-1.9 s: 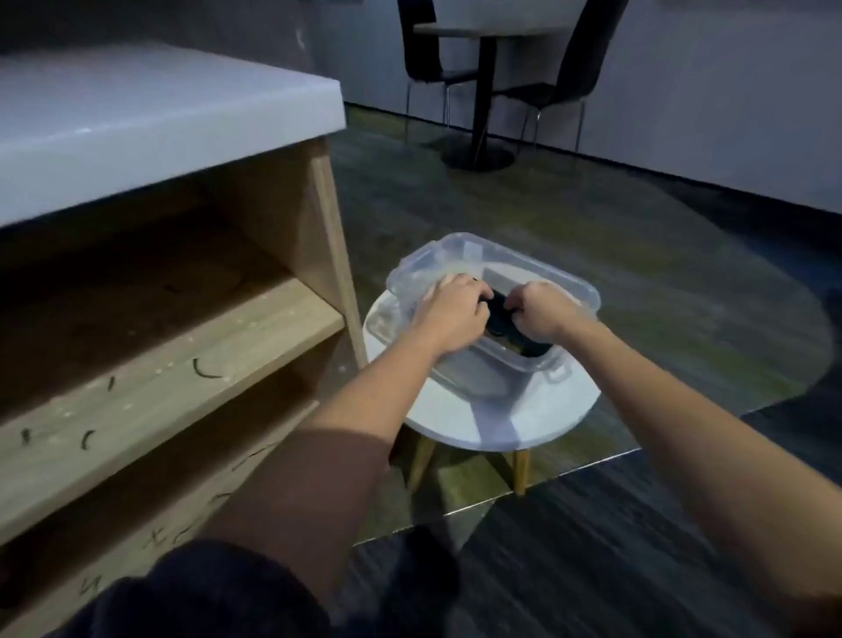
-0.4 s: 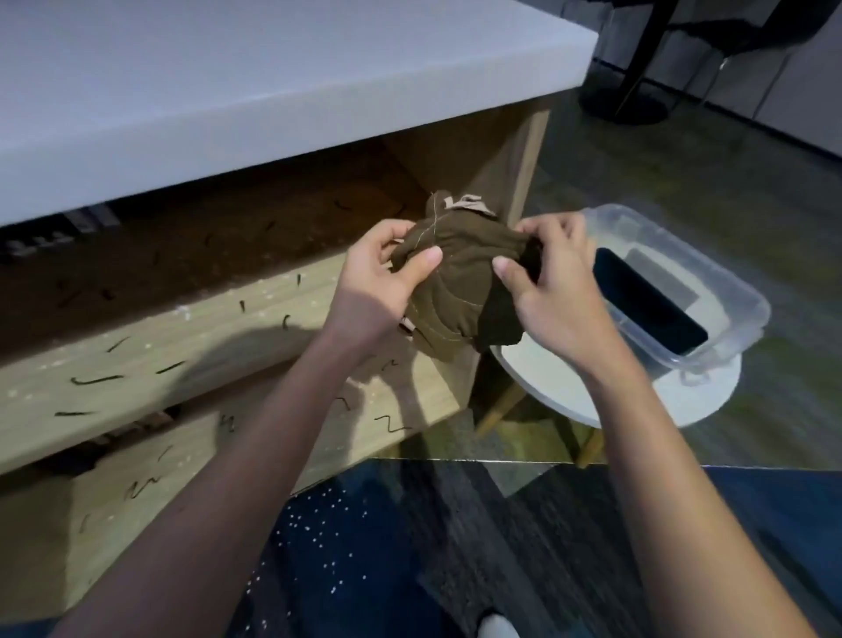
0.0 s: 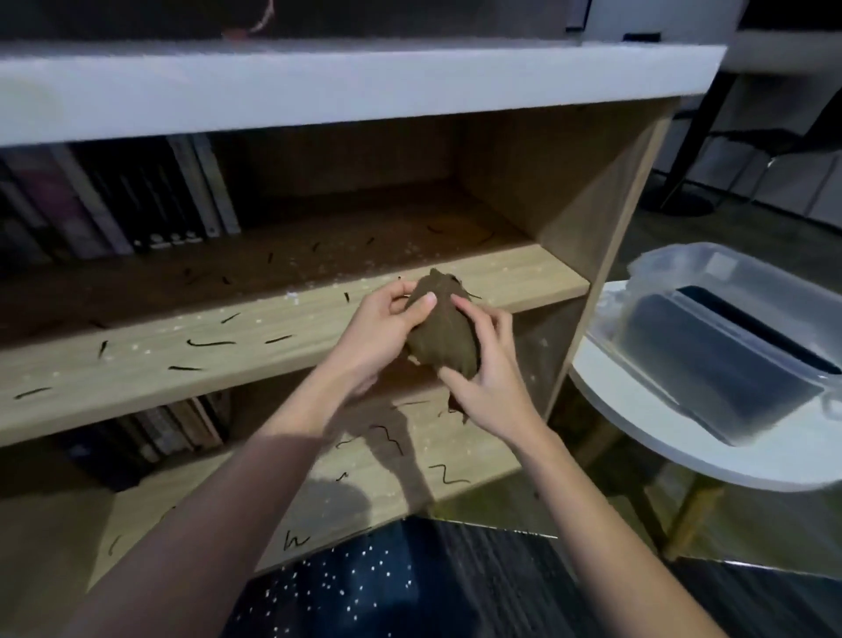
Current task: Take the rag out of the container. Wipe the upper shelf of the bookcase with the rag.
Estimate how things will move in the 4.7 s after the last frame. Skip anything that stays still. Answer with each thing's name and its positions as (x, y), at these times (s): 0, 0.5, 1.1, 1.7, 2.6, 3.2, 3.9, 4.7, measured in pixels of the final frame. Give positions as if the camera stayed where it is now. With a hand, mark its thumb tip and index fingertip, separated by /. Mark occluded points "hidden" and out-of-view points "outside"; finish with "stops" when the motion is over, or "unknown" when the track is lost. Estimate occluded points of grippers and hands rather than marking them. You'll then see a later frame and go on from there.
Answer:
olive-brown cloth rag: (443, 329) (477, 253) (431, 255) (397, 273) (337, 309) (331, 307) (362, 234) (292, 322)
left hand: (433, 292)/(443, 288) (415, 312)/(411, 288) (401, 279)/(393, 251) (372, 270)/(381, 254) (289, 289)/(295, 270) (266, 298)/(274, 281) (271, 298)/(271, 280) (230, 280)/(239, 263)
right hand: (430, 367)/(449, 291) (483, 264)/(490, 242) (446, 257)/(445, 262) (400, 268)/(400, 270) (353, 310)/(352, 304) (347, 305)/(346, 289) (375, 232)/(380, 226) (304, 317)/(307, 328)

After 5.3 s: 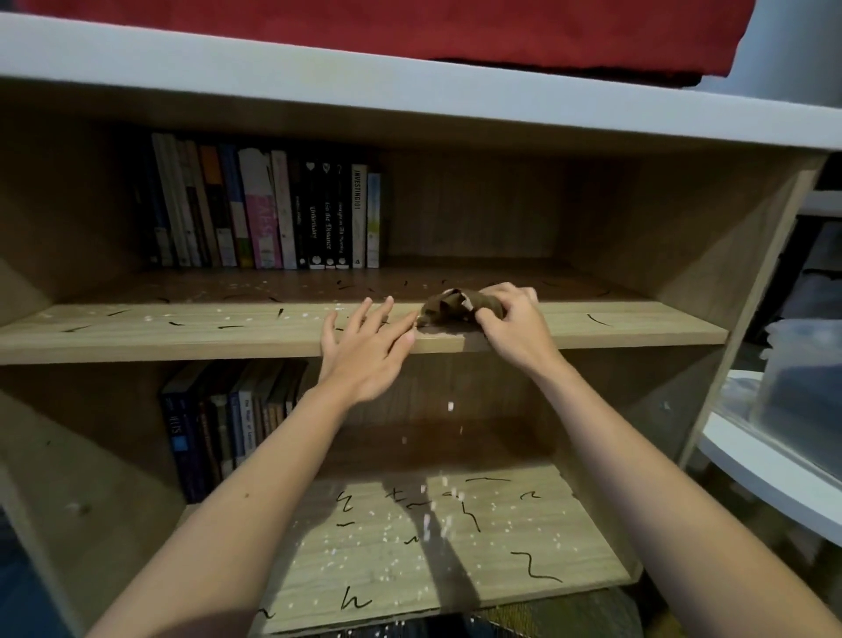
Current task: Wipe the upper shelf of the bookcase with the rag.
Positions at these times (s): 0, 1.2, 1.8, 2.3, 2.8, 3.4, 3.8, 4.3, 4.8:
olive-brown cloth rag: (455, 309) (438, 329) (487, 262) (453, 264) (441, 270) (373, 312) (368, 315) (349, 352) (340, 255)
left hand: (410, 327)/(414, 306) (399, 301)/(403, 288) (454, 291)/(417, 285) (453, 309)/(417, 293) (457, 302)/(419, 295) (321, 289)/(320, 284) (307, 287)/(312, 277) (312, 301)/(326, 287) (231, 274)/(247, 270)
right hand: (476, 306)/(468, 304) (452, 322)/(443, 314) (497, 260)/(502, 265) (462, 263)/(465, 270) (445, 270)/(448, 278) (393, 306)/(387, 323) (391, 305)/(384, 308) (377, 351)/(362, 362) (359, 262)/(344, 254)

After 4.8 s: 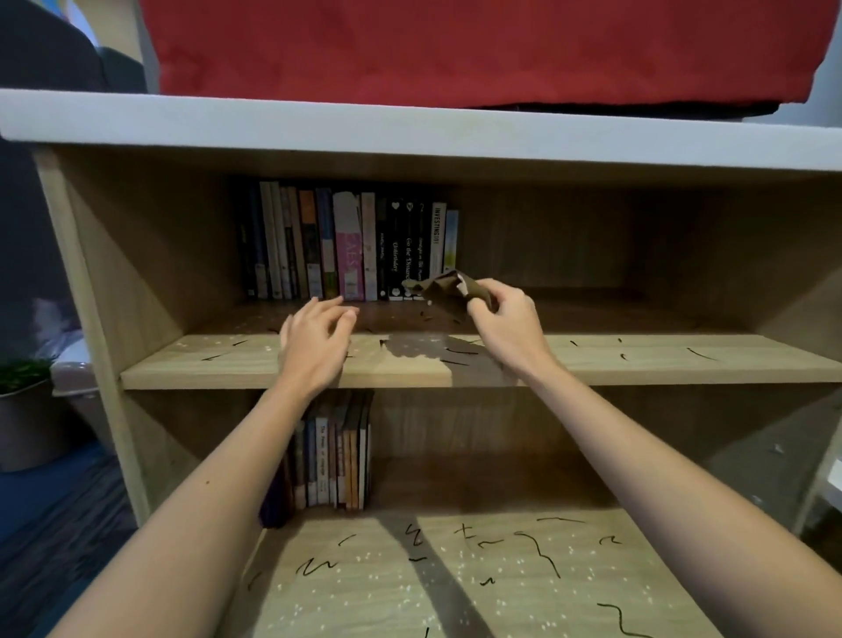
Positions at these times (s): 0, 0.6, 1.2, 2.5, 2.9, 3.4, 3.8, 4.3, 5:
olive-brown cloth rag: (451, 289) (386, 356) (402, 359) (327, 313) (353, 332) (349, 337) (383, 359) (227, 286) (224, 296)
left hand: (349, 307)/(357, 302) (352, 319)/(356, 294) (366, 326)/(367, 303) (316, 312)/(302, 291) (297, 324)/(305, 315) (285, 309)/(304, 306) (400, 378)/(383, 327) (204, 299)/(219, 261) (211, 307)/(228, 288)
right hand: (470, 295)/(454, 288) (412, 339)/(403, 357) (425, 371)/(411, 371) (343, 311)/(327, 311) (375, 312)/(358, 321) (359, 336)/(352, 328) (415, 326)/(404, 324) (331, 333)/(329, 329) (319, 341)/(321, 349)

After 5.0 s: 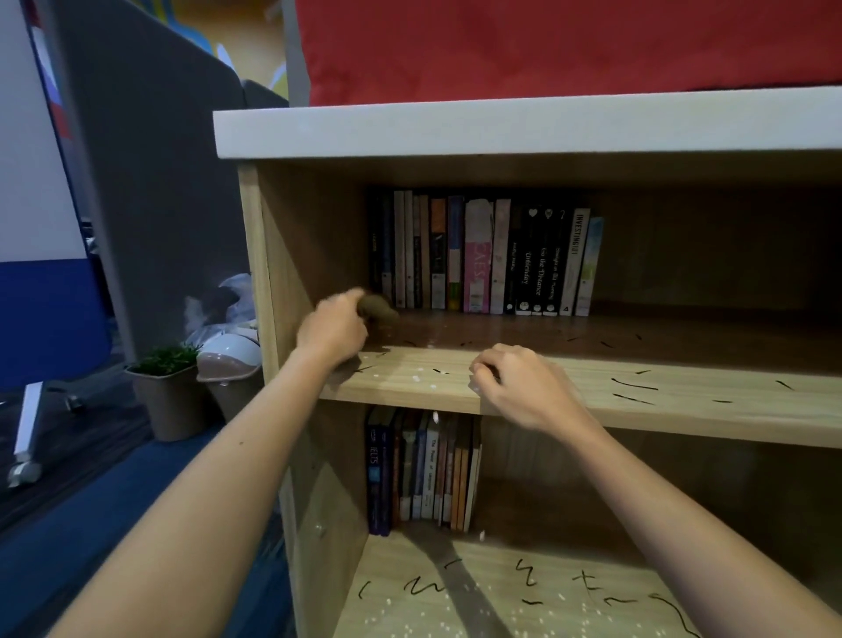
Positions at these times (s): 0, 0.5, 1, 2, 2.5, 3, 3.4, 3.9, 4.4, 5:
olive-brown cloth rag: (374, 308) (396, 326) (437, 368) (386, 294) (422, 328) (457, 372) (481, 367) (475, 461) (463, 449) (458, 274)
left hand: (362, 320)/(376, 300) (372, 331)/(405, 303) (405, 370)/(450, 343) (364, 300)/(378, 273) (410, 324)/(425, 318) (428, 370)/(473, 364) (471, 360)/(508, 343) (419, 412)/(445, 384) (385, 347)/(399, 340) (368, 327)/(370, 328)
right hand: (472, 363)/(468, 370) (483, 356)/(471, 367) (510, 364)/(500, 370) (476, 345)/(477, 367) (480, 342)/(486, 371) (524, 310)/(497, 319) (535, 348)/(508, 353) (500, 442)/(492, 436) (479, 430)/(466, 409) (473, 255)/(476, 245)

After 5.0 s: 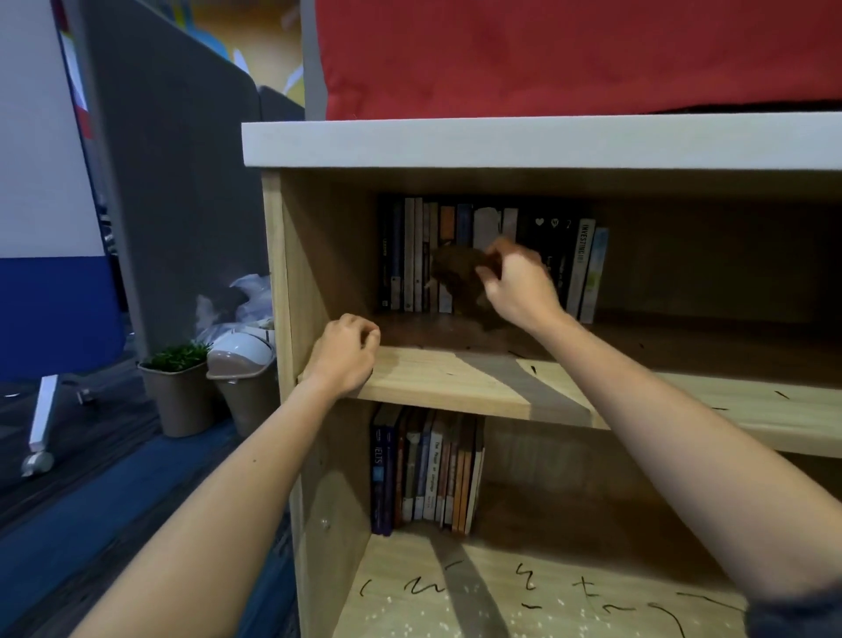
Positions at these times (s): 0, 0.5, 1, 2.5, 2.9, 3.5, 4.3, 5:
olive-brown cloth rag: (464, 279) (396, 321) (508, 336) (451, 327) (450, 392) (451, 456) (485, 403) (445, 328)
left hand: (377, 327)/(379, 328) (368, 314)/(364, 300) (368, 313)/(374, 308) (391, 326)/(373, 297) (390, 325)/(377, 300) (397, 396)/(395, 354) (426, 379)/(429, 367) (371, 326)/(376, 320)
right hand: (479, 261)/(482, 251) (409, 320)/(409, 325) (509, 329)/(484, 329) (472, 321)/(463, 316) (492, 375)/(452, 383) (480, 454)/(450, 425) (532, 411)/(487, 395) (474, 316)/(447, 297)

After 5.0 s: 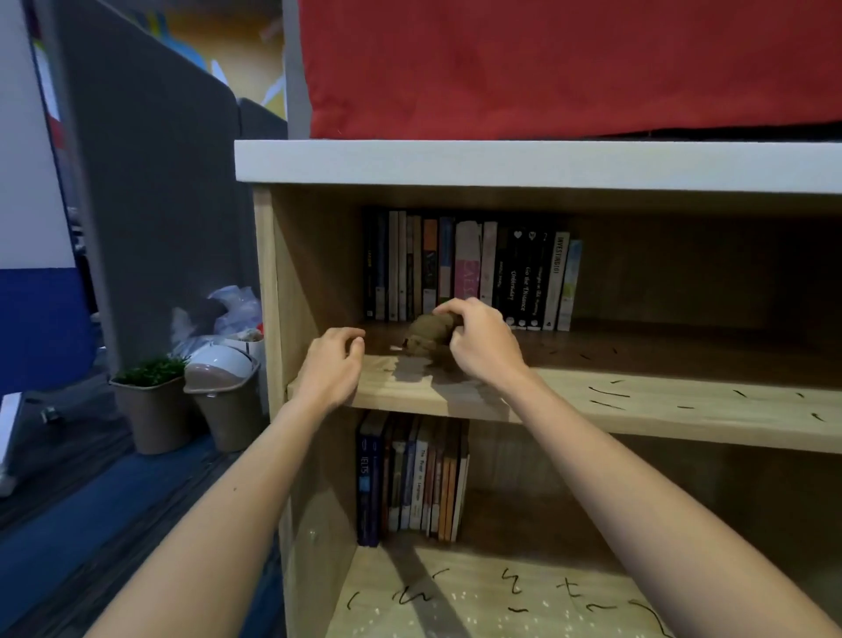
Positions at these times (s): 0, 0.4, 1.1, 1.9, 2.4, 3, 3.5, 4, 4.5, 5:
olive-brown cloth rag: (432, 337) (425, 308) (392, 353) (390, 370) (506, 364) (477, 359) (497, 380) (505, 363) (465, 349) (411, 340)
left hand: (360, 336)/(364, 330) (358, 331)/(352, 323) (357, 335)/(354, 326) (359, 339)/(356, 331) (428, 338)/(427, 333) (455, 350)/(446, 333) (452, 353)/(445, 340) (452, 348)/(449, 336) (452, 346)/(446, 333) (355, 332)/(356, 316)
right hand: (460, 325)/(433, 307) (437, 289)/(428, 283) (399, 357)/(388, 351) (398, 370)/(385, 363) (492, 345)/(471, 337) (477, 362)/(472, 359) (503, 379)/(487, 375) (512, 363)/(502, 359) (467, 351)/(467, 352) (408, 337)/(410, 340)

